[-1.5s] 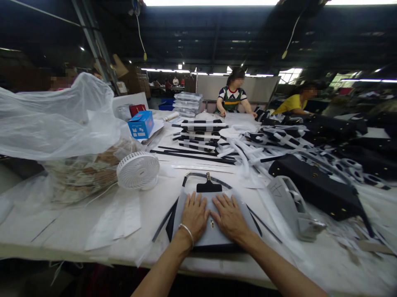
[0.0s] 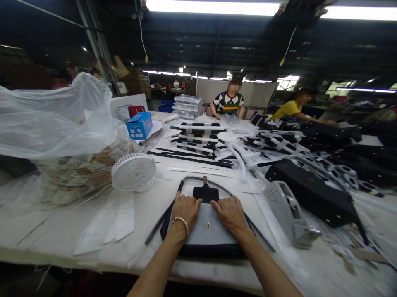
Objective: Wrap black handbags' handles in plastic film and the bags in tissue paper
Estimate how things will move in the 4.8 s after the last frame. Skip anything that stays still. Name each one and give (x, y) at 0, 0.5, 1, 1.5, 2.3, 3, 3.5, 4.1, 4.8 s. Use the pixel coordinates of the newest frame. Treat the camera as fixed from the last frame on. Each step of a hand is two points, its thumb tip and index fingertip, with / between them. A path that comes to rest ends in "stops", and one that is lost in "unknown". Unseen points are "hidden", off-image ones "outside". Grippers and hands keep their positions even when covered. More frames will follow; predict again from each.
left hand: (200, 199)/(195, 204) (202, 200)/(197, 206) (206, 206)/(202, 207) (206, 202)/(201, 208) (206, 220)/(208, 216) (205, 213)/(198, 206) (203, 202)/(198, 207) (198, 201)/(196, 197) (212, 238)/(210, 214)
right hand: (212, 202)/(219, 208) (212, 204)/(219, 211) (210, 209)/(212, 206) (209, 208)/(216, 211) (214, 206)/(220, 207) (213, 205)/(219, 207) (214, 210)/(211, 205) (212, 207)/(219, 208) (214, 206)/(215, 198)

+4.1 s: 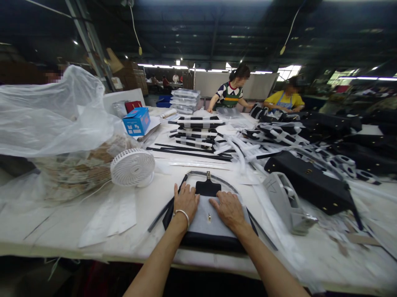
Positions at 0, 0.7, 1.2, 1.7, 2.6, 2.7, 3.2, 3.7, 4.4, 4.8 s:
translucent tissue paper sheet: (208, 215) (209, 216) (212, 216) (211, 215) (213, 216) (212, 216) (211, 223) (212, 223) (207, 225) (208, 222)
left hand: (197, 194)/(196, 190) (212, 228)/(209, 206) (214, 228)/(209, 207) (215, 229)/(210, 207) (215, 230)/(208, 202) (216, 230)/(208, 203) (215, 231)/(205, 214) (212, 227)/(204, 211) (199, 252)/(202, 231) (199, 240)/(211, 231)
right hand: (211, 199)/(218, 200) (214, 198)/(214, 190) (220, 204)/(220, 194) (206, 178)/(207, 180) (206, 180)/(205, 181) (203, 185)/(202, 186) (215, 221)/(210, 222) (213, 226)/(209, 232) (208, 232)/(205, 231) (210, 231)/(205, 226)

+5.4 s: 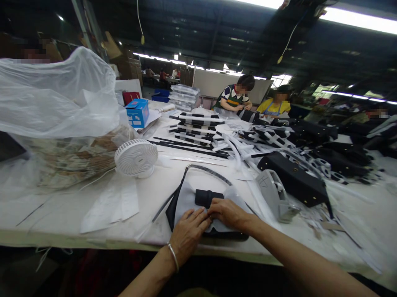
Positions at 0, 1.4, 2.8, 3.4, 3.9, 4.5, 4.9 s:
black handbag with gold clasp: (208, 210) (210, 215) (214, 216) (209, 198) stops
translucent tissue paper sheet: (208, 210) (210, 210) (213, 206) (209, 196) stops
left hand: (203, 226)/(214, 220) (198, 197)/(193, 194) (202, 211)/(204, 190) (193, 206)/(206, 197) (192, 215)/(207, 207) (199, 216)/(213, 203) (198, 214)/(216, 206)
right hand: (211, 215)/(206, 218) (224, 196)/(225, 198) (225, 197)/(222, 188) (221, 208)/(211, 196) (224, 213)/(212, 198) (212, 221)/(212, 199) (213, 221)/(214, 201)

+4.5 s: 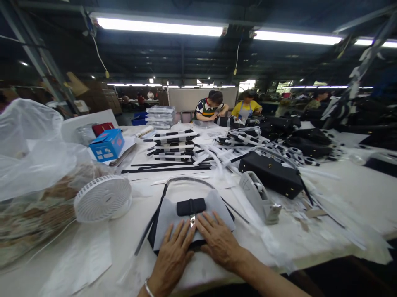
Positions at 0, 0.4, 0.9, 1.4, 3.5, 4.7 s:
white foam pad: hidden hidden hidden hidden outside (189, 218)
left hand: (185, 246)/(196, 227) (182, 245)/(199, 230) (178, 244)/(198, 230) (184, 242)/(198, 228) (194, 253)/(199, 231) (184, 241)/(183, 221)
right hand: (199, 248)/(195, 221) (202, 247)/(198, 223) (206, 246)/(199, 224) (291, 266)/(286, 268) (318, 273)/(315, 262) (212, 210)/(208, 202)

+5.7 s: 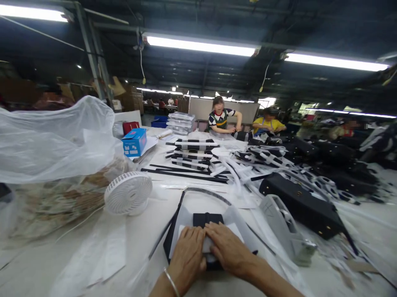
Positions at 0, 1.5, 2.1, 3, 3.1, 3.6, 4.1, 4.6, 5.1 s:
left hand: (202, 254)/(207, 234) (214, 206)/(212, 214) (215, 208)/(214, 215) (215, 208)/(215, 216) (215, 208)/(215, 215) (215, 209)/(215, 216) (216, 209)/(215, 217) (218, 209)/(216, 217) (219, 210)/(216, 218)
right hand: (216, 248)/(204, 230) (228, 199)/(228, 197) (233, 206)/(226, 207) (233, 207)/(226, 211) (234, 207)/(226, 211) (236, 209)/(229, 208) (237, 210)/(228, 217) (240, 217)/(229, 217) (240, 219)/(233, 224)

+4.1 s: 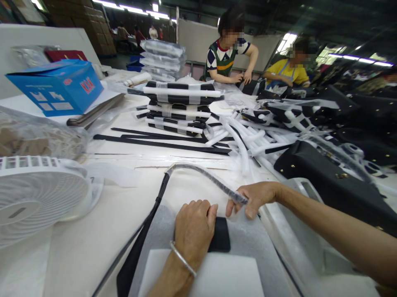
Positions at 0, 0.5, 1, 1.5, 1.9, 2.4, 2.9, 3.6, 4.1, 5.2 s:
black handbag with gold clasp: (202, 256) (202, 254) (202, 254) (203, 258) (201, 258) (203, 266) (206, 268) (206, 249) (205, 253) (194, 274)
translucent tissue paper sheet: (207, 249) (206, 249) (206, 250) (208, 250) (205, 253) (204, 256) (207, 260) (207, 242) (206, 246) (180, 258)
white foam pad: (205, 276) (205, 276) (205, 276) (205, 276) (199, 265) (200, 276) (204, 281) (206, 259) (204, 258) (182, 282)
long white wrapping strip: hidden hidden hidden hidden (294, 248) (294, 248) (294, 248) (294, 248) (294, 248) (301, 259)
left hand: (211, 205)/(209, 215) (214, 205)/(210, 214) (216, 206)/(210, 216) (214, 204)/(209, 211) (209, 191)/(212, 196) outside/(211, 266) outside/(218, 291) (196, 285)/(213, 260) (202, 275)/(217, 253) outside/(201, 291)
right hand: (251, 221)/(229, 217) (256, 234)/(230, 215) (258, 239)/(237, 227) (234, 221)/(227, 176) (199, 292)/(206, 242) outside/(207, 249) outside/(215, 276) (220, 279)/(216, 254) (225, 275)/(214, 254) (294, 255)/(291, 262)

